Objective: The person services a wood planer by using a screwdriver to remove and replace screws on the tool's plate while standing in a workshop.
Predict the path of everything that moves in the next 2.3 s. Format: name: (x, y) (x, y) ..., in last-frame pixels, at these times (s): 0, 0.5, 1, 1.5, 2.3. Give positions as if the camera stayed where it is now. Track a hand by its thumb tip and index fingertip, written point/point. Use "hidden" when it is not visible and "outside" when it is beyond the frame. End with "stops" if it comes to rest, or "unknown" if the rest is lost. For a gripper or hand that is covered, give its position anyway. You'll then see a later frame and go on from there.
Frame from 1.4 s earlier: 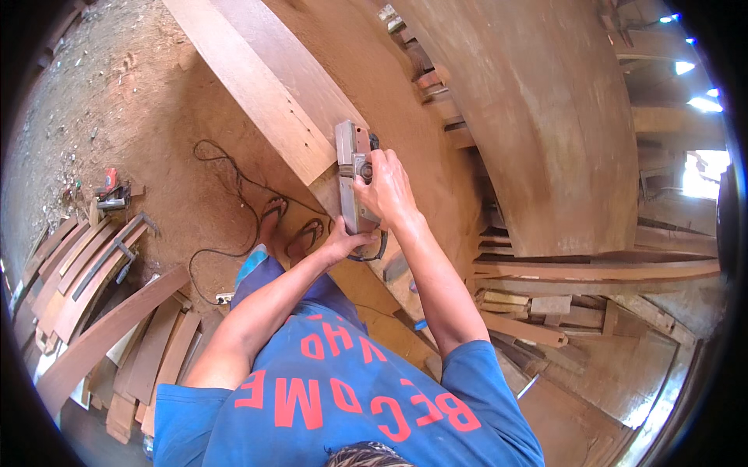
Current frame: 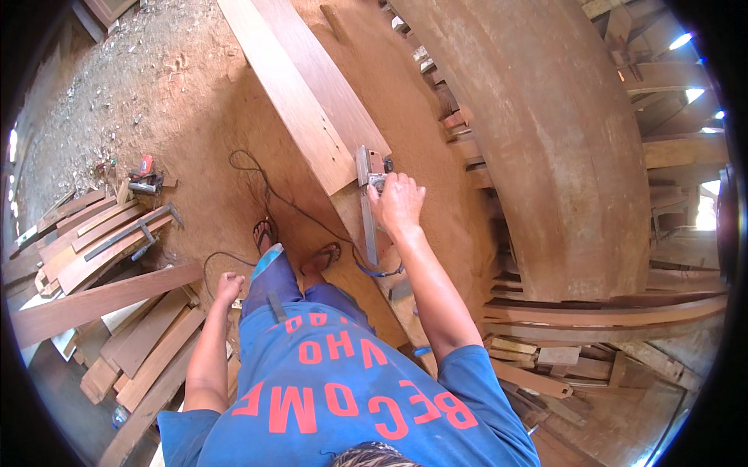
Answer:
left hand: (243, 278)/(235, 275) (211, 272)/(207, 269) (192, 239)/(189, 235) (191, 252)/(188, 248) (187, 255)/(185, 252)

